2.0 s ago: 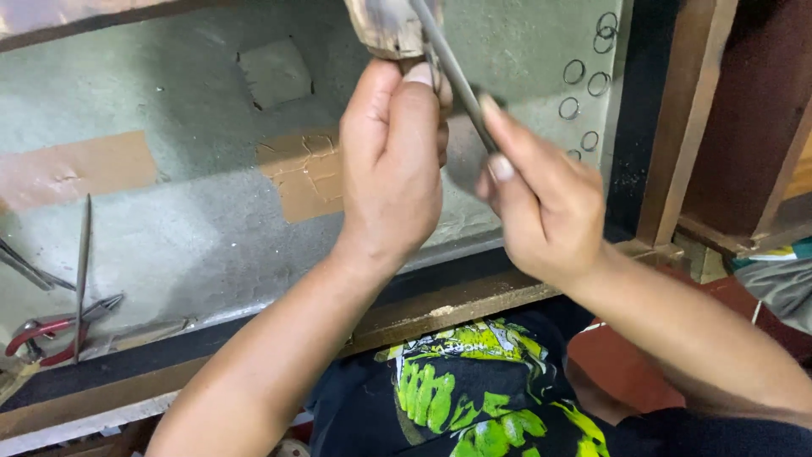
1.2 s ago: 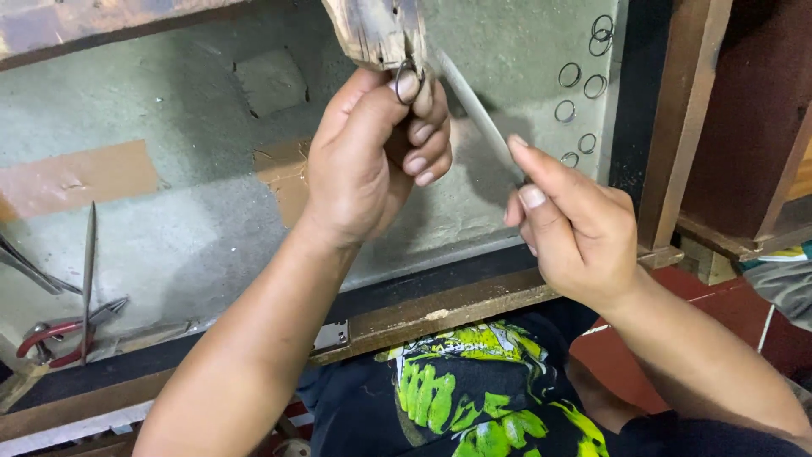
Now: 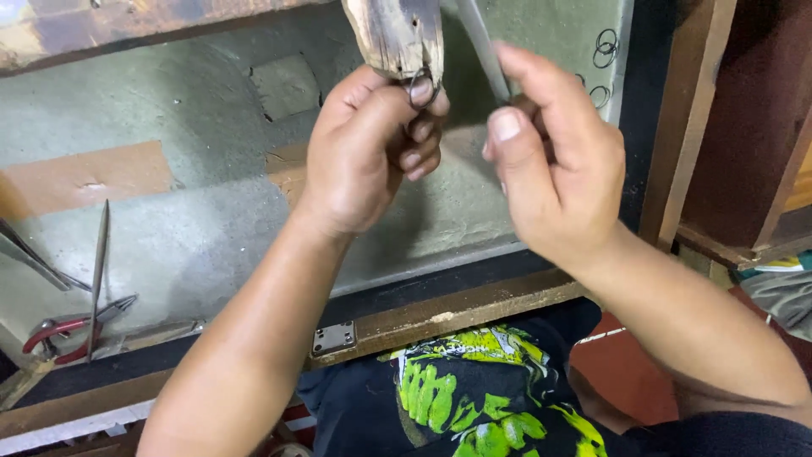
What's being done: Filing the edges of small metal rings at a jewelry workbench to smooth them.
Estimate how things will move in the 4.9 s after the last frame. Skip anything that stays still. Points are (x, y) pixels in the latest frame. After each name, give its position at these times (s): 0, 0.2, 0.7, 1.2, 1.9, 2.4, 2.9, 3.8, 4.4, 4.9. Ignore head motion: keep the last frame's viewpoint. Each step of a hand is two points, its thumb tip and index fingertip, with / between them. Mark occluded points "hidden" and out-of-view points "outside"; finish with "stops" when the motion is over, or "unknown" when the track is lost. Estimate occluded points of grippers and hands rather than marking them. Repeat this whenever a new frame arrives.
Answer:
flat metal hand file: (483, 48) (498, 88) (483, 126) (463, 92) (447, 72) (446, 68) (437, 57) (471, 46) (495, 53) (514, 38)
small dark metal ring: (421, 90) (431, 92) (432, 91) (428, 93) (428, 93) (430, 91) (429, 89) (430, 111) (453, 140) (450, 110)
left hand: (425, 90)/(433, 110) (427, 94)/(439, 120) (430, 90)/(435, 122) (429, 87)/(425, 130) (430, 90)/(429, 123) (430, 90)/(427, 121) (429, 88)/(426, 124) (436, 113)/(434, 129) (451, 133)/(461, 136) (443, 113)/(455, 122)
right hand: (506, 123)/(491, 71) (526, 175)/(525, 125) (521, 194)/(521, 157) (516, 166)/(511, 131) (500, 144)/(491, 106) (496, 138)/(487, 98) (491, 126)/(477, 86) (455, 121)/(456, 103) (471, 138)/(478, 143) (471, 123)/(482, 119)

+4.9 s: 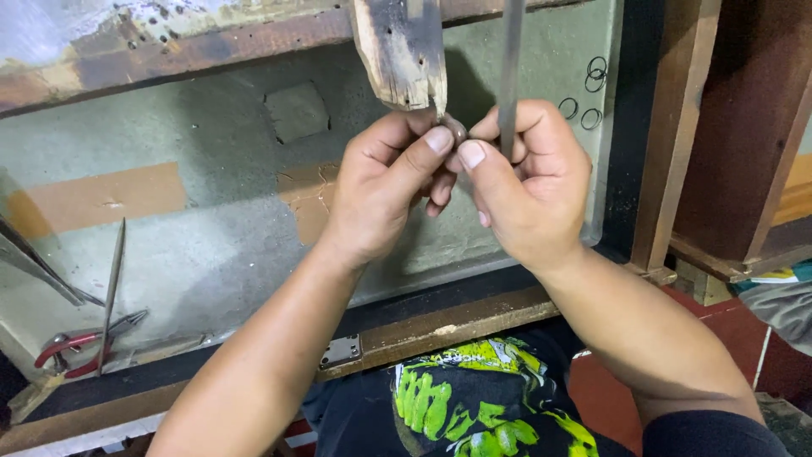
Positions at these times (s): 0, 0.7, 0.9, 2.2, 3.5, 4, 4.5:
flat metal hand file: (509, 70) (481, 55) (475, 53) (481, 53) (463, 114) (464, 118) (447, 86)
small dark metal ring: (450, 133) (442, 121) (441, 121) (448, 115) (442, 117) stops
left hand: (444, 137)/(455, 144) (436, 123)/(429, 117) (432, 118)/(429, 114) (445, 135)/(439, 135) (436, 131)/(427, 139) (439, 133)/(426, 138) (431, 132)/(432, 135)
right hand: (470, 146)/(480, 142) (457, 132)/(458, 124) (455, 129)/(453, 133) (458, 110)/(462, 115) (493, 195)/(491, 143) (495, 200)/(492, 149) (477, 175)/(475, 124)

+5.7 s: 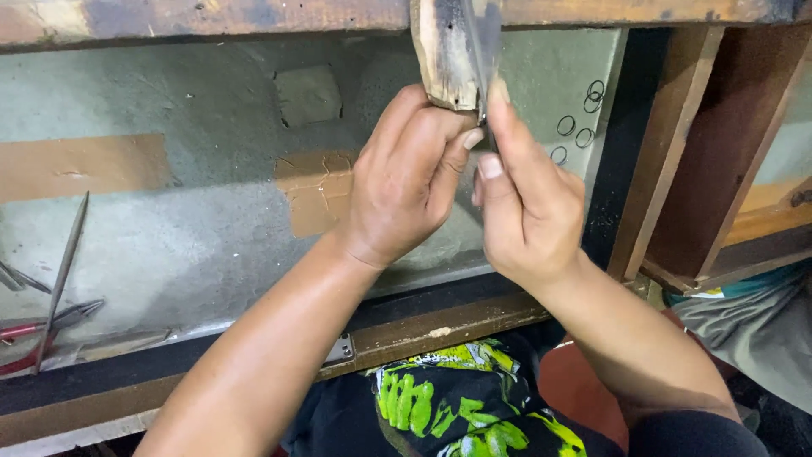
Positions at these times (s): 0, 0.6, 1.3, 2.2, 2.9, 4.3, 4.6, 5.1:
flat metal hand file: (480, 70) (483, 97) (485, 93) (483, 97) (563, 95) (568, 142) (575, 114) (511, 141)
small dark metal ring: (481, 122) (478, 121) (482, 123) (482, 122) (513, 161) (506, 184) (503, 181) (483, 134)
left hand: (464, 133)/(466, 130) (463, 130)/(463, 128) (467, 135)/(468, 128) (470, 131)/(468, 129) (496, 174)/(512, 163) (500, 187)/(512, 171) (501, 186)/(508, 181) (481, 136)/(492, 167)
right hand: (492, 165)/(501, 112) (497, 186)/(507, 132) (494, 180)/(503, 128) (500, 183)/(511, 132) (534, 173)/(530, 138) (513, 210)/(518, 196) (515, 194)/(516, 188) (538, 221)/(545, 186)

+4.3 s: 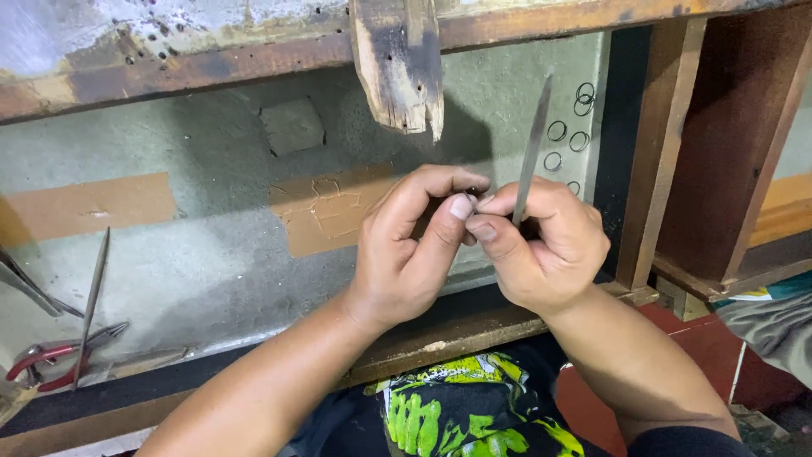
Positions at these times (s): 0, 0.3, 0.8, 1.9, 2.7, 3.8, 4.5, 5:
flat metal hand file: (532, 152) (536, 124) (482, 154) (483, 177) (484, 186) (481, 180) (444, 132) (445, 132)
small dark metal ring: (472, 198) (469, 194) (447, 151) stops
left hand: (461, 202)/(476, 185) (463, 200)/(476, 194) (444, 153)/(459, 181) (437, 149)/(454, 179) (436, 153)/(442, 180) (431, 155)/(438, 181) (429, 156)/(426, 185) (430, 157)/(432, 181)
right hand: (481, 223)/(490, 208) (482, 207)/(487, 201) (516, 232)/(519, 196) (531, 235)/(530, 215) (522, 240)/(522, 217) (521, 231)/(518, 213) (513, 203)/(498, 182) (506, 200)/(492, 176)

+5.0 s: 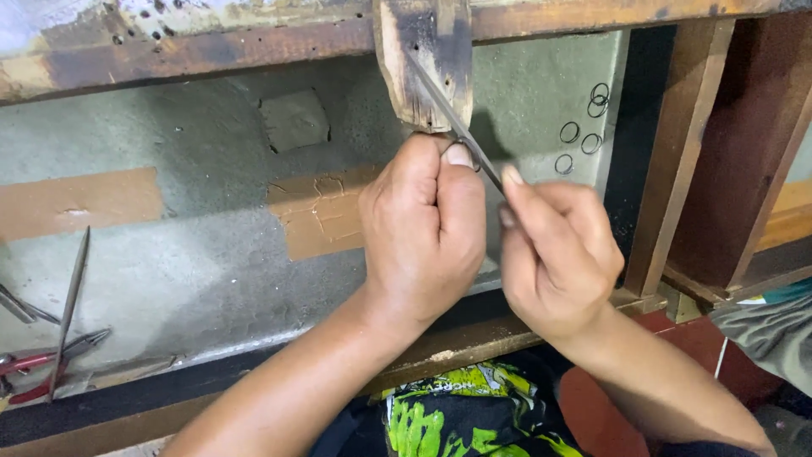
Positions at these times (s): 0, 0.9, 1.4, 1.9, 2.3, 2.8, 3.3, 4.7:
flat metal hand file: (462, 131) (477, 148) (455, 110) (451, 95) (473, 145) (453, 98) (435, 85) (512, 153)
right hand: (523, 204)/(514, 179) (518, 218)/(522, 191) (514, 200)/(517, 170) (506, 181)/(509, 147) (518, 218)/(522, 189) (514, 187)/(515, 157) (498, 173)/(500, 141) (544, 227)/(543, 181)

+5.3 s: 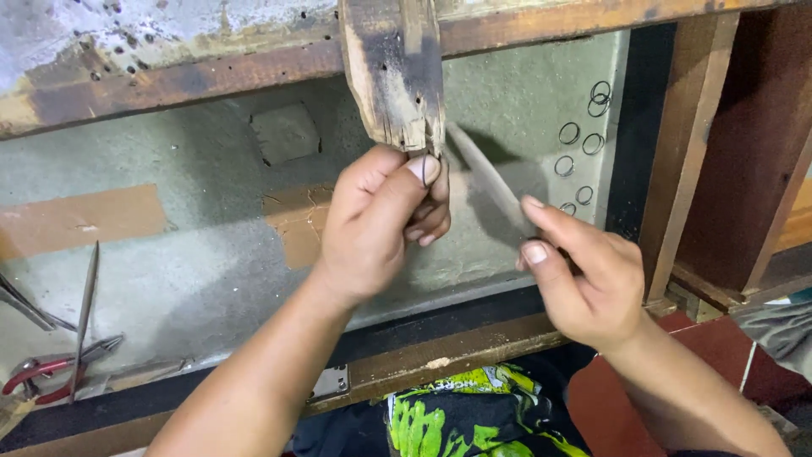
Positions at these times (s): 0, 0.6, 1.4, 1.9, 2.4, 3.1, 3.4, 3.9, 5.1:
flat metal hand file: (492, 182) (485, 201) (475, 181) (473, 173) (446, 131) (450, 133) (424, 110) (461, 154) (536, 171)
small dark metal ring: (428, 169) (431, 166) (436, 168) (438, 167) (437, 165) (438, 162) (442, 165) (441, 166) (462, 230)
left hand: (430, 164)/(429, 208) (432, 165)/(431, 213) (434, 170)/(416, 206) (435, 169)/(421, 206) (433, 167)/(420, 205) (434, 166)/(418, 203) (434, 166)/(431, 205) (434, 167)/(428, 207) (464, 230)/(467, 256)
right hand: (532, 246)/(530, 206) (524, 257)/(526, 232) (517, 234)/(514, 213) (514, 236)/(513, 208) (498, 211)/(495, 179) (499, 218)/(498, 186) (486, 194)/(477, 166) (507, 225)/(502, 197) (521, 257)/(515, 215)

